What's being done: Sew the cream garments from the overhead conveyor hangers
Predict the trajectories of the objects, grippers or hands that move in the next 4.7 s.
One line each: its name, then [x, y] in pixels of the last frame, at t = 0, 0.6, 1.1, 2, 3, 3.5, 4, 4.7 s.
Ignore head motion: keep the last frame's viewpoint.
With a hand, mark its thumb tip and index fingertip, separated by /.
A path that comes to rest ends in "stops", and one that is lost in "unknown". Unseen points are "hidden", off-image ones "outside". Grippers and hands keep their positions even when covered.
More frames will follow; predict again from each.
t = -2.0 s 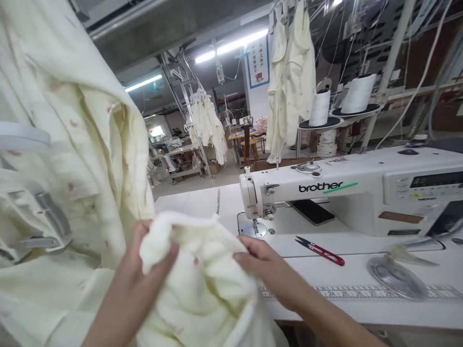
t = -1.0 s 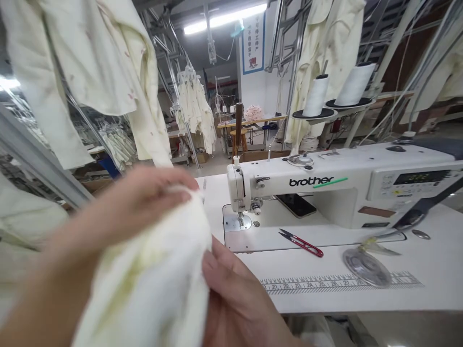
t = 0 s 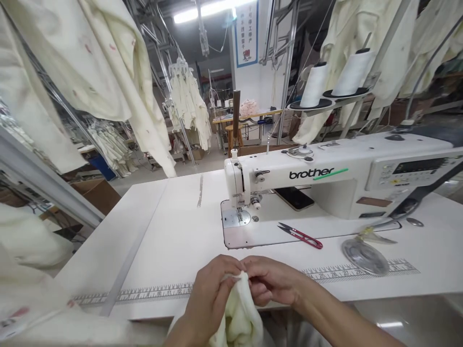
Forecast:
cream printed garment: [239, 316] [243, 287] [241, 301] [245, 312] [249, 279] [246, 287] stops
left hand: [231, 274]/[240, 277] [237, 221]/[235, 216] [237, 227]/[240, 229] [235, 215]/[237, 217] [236, 214]/[237, 217] [235, 213]/[238, 214] [234, 211]/[237, 210] [236, 214]/[237, 214]
right hand: [242, 279]/[251, 277] [250, 222]/[248, 232] [247, 226]/[243, 236] [245, 216]/[248, 217] unknown

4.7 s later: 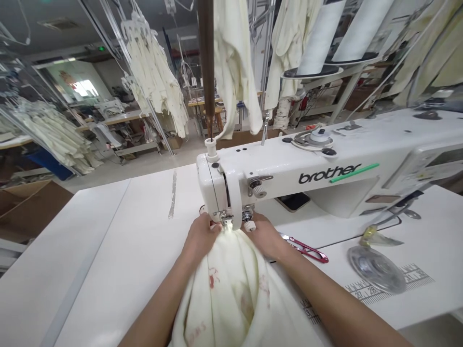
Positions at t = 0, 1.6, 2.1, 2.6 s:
cream printed garment: [231, 294] outside outside outside

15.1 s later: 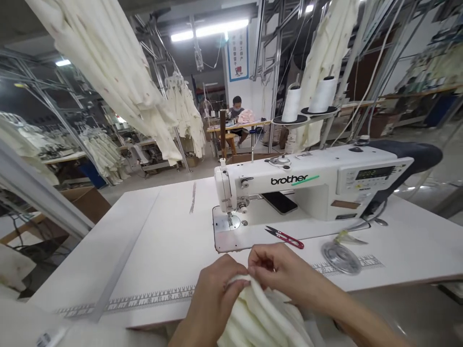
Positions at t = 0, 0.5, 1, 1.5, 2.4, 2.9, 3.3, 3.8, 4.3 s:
cream printed garment: [259, 318] [249, 315] [245, 308] [244, 313] [243, 295] [242, 308] [239, 311] [235, 296] [243, 294]
left hand: [243, 278]/[249, 278] [222, 270]/[228, 269] [229, 245]/[232, 246] [226, 223]/[227, 227] [226, 220]/[228, 223] [225, 218]/[228, 219] stops
right hand: [250, 268]/[254, 277] [235, 260]/[238, 273] [237, 243]/[237, 251] [236, 223]/[238, 226] [237, 221]/[240, 225] [241, 220]/[241, 223] [241, 219]/[241, 222] [238, 215]/[239, 219] [243, 211]/[240, 215]

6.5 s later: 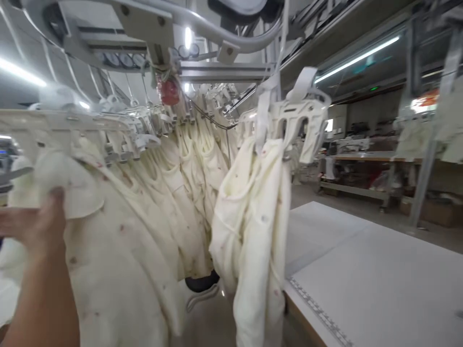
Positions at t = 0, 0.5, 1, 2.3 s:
white plastic clip hanger: [47, 130] [251, 162] [266, 159] hidden

